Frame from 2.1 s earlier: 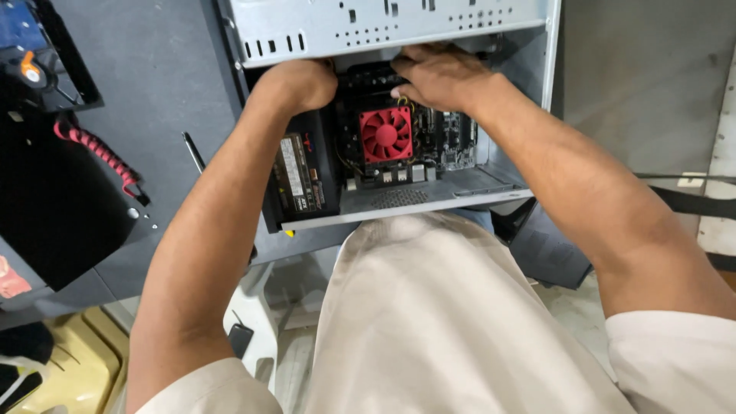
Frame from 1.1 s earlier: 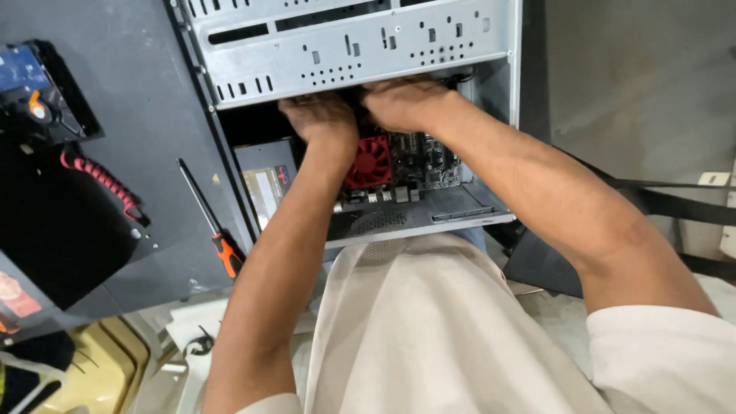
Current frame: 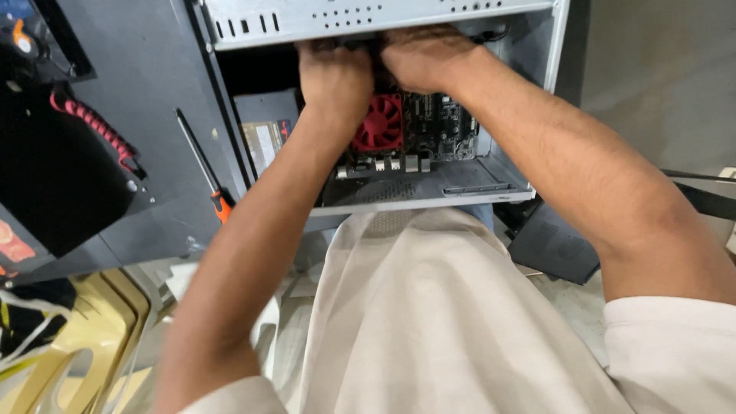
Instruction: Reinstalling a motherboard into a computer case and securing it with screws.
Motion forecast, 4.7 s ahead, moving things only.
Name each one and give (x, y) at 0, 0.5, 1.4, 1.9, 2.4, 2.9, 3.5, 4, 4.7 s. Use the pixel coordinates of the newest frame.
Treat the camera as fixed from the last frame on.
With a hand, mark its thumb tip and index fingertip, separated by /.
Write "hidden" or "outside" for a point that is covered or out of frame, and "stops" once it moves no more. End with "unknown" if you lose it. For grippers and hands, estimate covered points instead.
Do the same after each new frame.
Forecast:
left hand: (358, 81)/(350, 65) (332, 175)/(336, 141) (345, 185)/(341, 157) (332, 193)/(333, 162) (331, 190)/(335, 160) (340, 194)/(342, 169) (293, 143)/(304, 114) (360, 193)/(357, 186) (371, 180)/(352, 153)
right hand: (396, 69)/(403, 77) (380, 81)/(394, 58) (377, 84)/(389, 58) (339, 85)/(371, 68) (344, 83)/(368, 58) (346, 73)/(375, 53) (346, 88)/(365, 46) (341, 79)/(381, 67) (343, 71)/(371, 71)

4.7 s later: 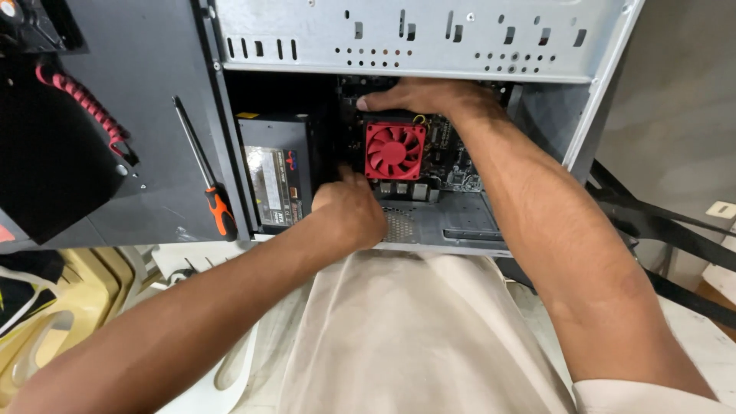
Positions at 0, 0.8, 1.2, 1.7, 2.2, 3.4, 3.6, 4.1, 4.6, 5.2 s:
open metal computer case: (408, 90) (408, 90) (408, 90) (408, 90) (408, 90) (408, 90) (408, 90) (408, 91) (418, 74) (461, 43)
left hand: (373, 210)/(355, 175) (361, 223)/(358, 198) (373, 216)/(356, 180) (374, 215)/(367, 200) (375, 212)/(370, 194) (353, 229)/(364, 217) (210, 208)/(235, 162) (224, 165)/(227, 124) (244, 149)/(231, 111) (165, 172)/(175, 154)
right hand: (357, 103)/(386, 95) (360, 102)/(386, 95) (358, 103)/(379, 101) (351, 103)/(389, 83) (349, 108)/(375, 85) (359, 104)/(391, 62) (356, 103)/(402, 95) (528, 145)/(534, 122) (542, 164)/(566, 130) (571, 149)/(588, 122)

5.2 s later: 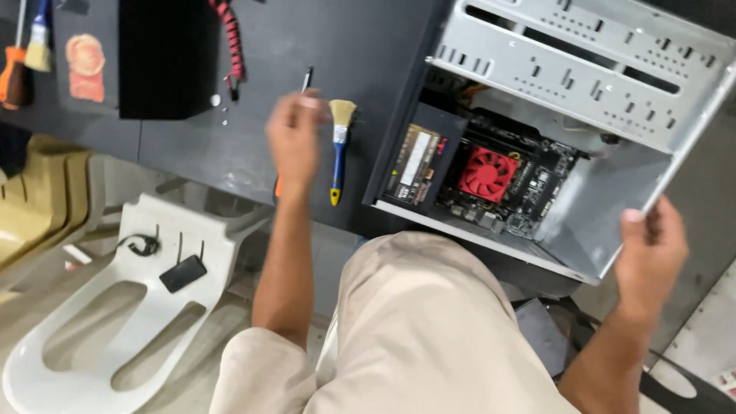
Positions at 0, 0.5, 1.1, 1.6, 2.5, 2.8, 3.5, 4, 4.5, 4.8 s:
orange and black screwdriver: (292, 144) (292, 144) (296, 148) (256, 149) (641, 243) (637, 237) (639, 245) (622, 221) (611, 221) (618, 226)
small silver screw: (224, 123) (225, 122) (223, 141) (221, 158) (414, 196) (411, 202) (417, 191) (402, 164) (409, 155) (424, 156)
small silver screw: (225, 109) (225, 109) hidden hidden (397, 198) (395, 199) (401, 185) hidden hidden hidden
left hand: (311, 103)/(320, 95) (225, 127)/(220, 113) (228, 115)/(231, 117) (221, 163)/(226, 157) (393, 200)/(403, 188) (394, 197)/(405, 200) (395, 188)/(403, 182) (395, 171)/(409, 165) (403, 162)/(417, 153) (415, 167)/(432, 151)
right hand: (636, 211)/(648, 198) (520, 234)/(510, 218) (286, 197)/(270, 188) (252, 175)/(230, 149) outside outside outside outside (697, 276)/outside (693, 277)/outside

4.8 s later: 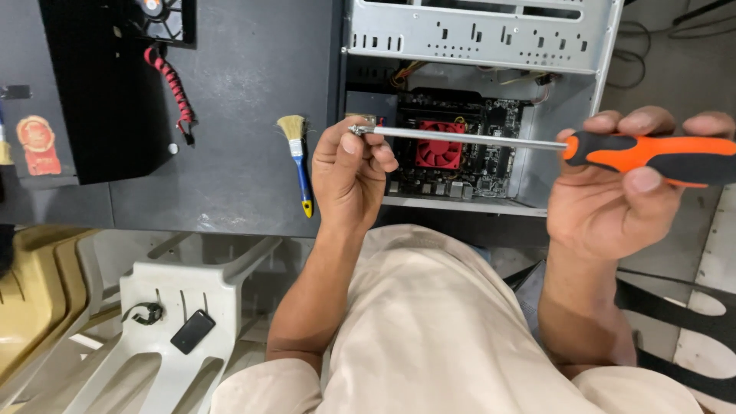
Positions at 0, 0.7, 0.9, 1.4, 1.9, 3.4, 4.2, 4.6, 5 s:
black motherboard with red fan: (458, 141) (458, 141) (453, 130) (451, 134) (452, 132) (454, 124) (448, 138) stops
orange and black screwdriver: (560, 146) (513, 42) (473, 31) (444, 28) (430, 36) (626, 75) (447, 38) (439, 39) (432, 41)
small silver screw: (358, 130) (414, 60) (397, 55) hidden hidden (452, 95) hidden hidden hidden
left hand: (351, 141)/(363, 123) (446, 169)/(436, 140) (453, 154)/(446, 118) (453, 156)/(450, 120) (455, 150)/(451, 120) (453, 143)/(446, 145) (451, 146)/(446, 122) stops
right hand: (633, 166)/(694, 129) (532, 43)/outside (487, 30)/outside (454, 33)/outside (438, 45)/(458, 3) (701, 71)/(716, 41) (454, 43)/(476, 3) (445, 44)/(466, 5) (437, 48)/(453, 9)

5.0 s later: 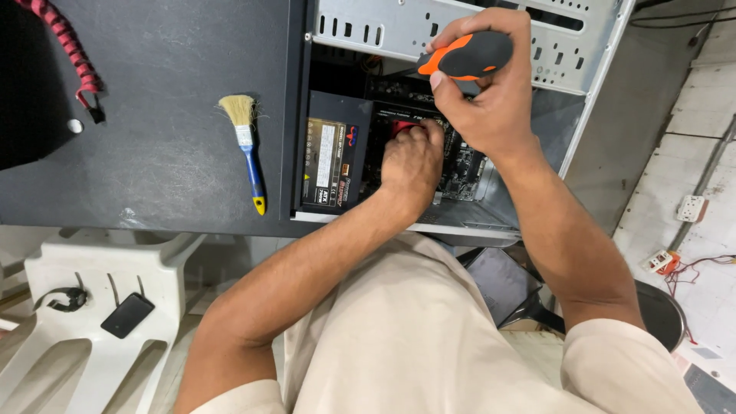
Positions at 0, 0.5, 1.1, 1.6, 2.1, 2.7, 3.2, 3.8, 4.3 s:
black motherboard with red fan: (424, 137) (425, 138) (425, 141) (425, 142) (426, 140) (435, 148) stops
orange and black screwdriver: (434, 64) (412, 72) (396, 79) (383, 85) (386, 87) (390, 88) (393, 78) (400, 72) hidden
left hand: (426, 151)/(423, 122) (431, 153)/(424, 122) (426, 148)/(425, 130) (425, 152)/(426, 147) (422, 149)/(418, 143) (356, 178)/(354, 153) (118, 169)/(114, 151) (90, 145)/(74, 125) (143, 175)/(129, 166)
right hand: (437, 71)/(465, 33) (405, 84)/(427, 41) (406, 62)/(406, 56) (397, 100)/(381, 52) (384, 77)/(399, 55) (396, 88)/(406, 69) (407, 77)/(424, 48) (401, 81)/(426, 57) (389, 82)/(410, 49)

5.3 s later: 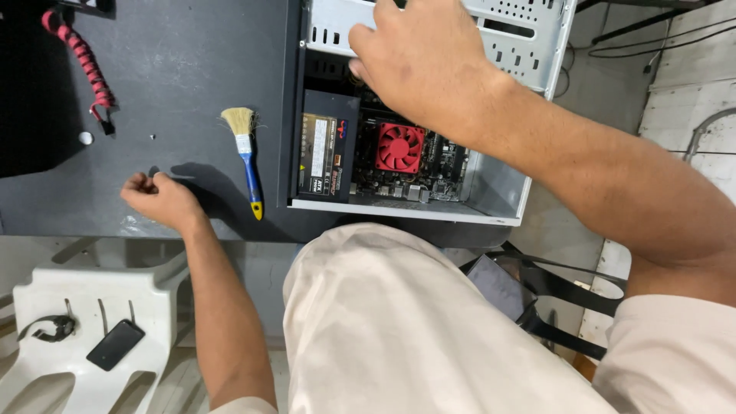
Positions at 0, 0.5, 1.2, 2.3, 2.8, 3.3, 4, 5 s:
orange and black screwdriver: hidden hidden (377, 70) (405, 42) (272, 128) (173, 146) (202, 152) (202, 152)
left hand: (154, 182)/(143, 178) (157, 180)/(146, 174) (162, 179)/(149, 172) (176, 169)/(163, 164) (240, 174)/(247, 153) (175, 171)/(171, 163) (443, 138)/(447, 128) (445, 95)/(434, 97)
right hand: (364, 68)/(375, 47) (367, 71)/(389, 54) (396, 60)/(393, 56) (434, 53)/(412, 41) (490, 154)/(484, 71) (475, 126)/(484, 95) (478, 108)/(484, 108) (462, 131)/(468, 126)

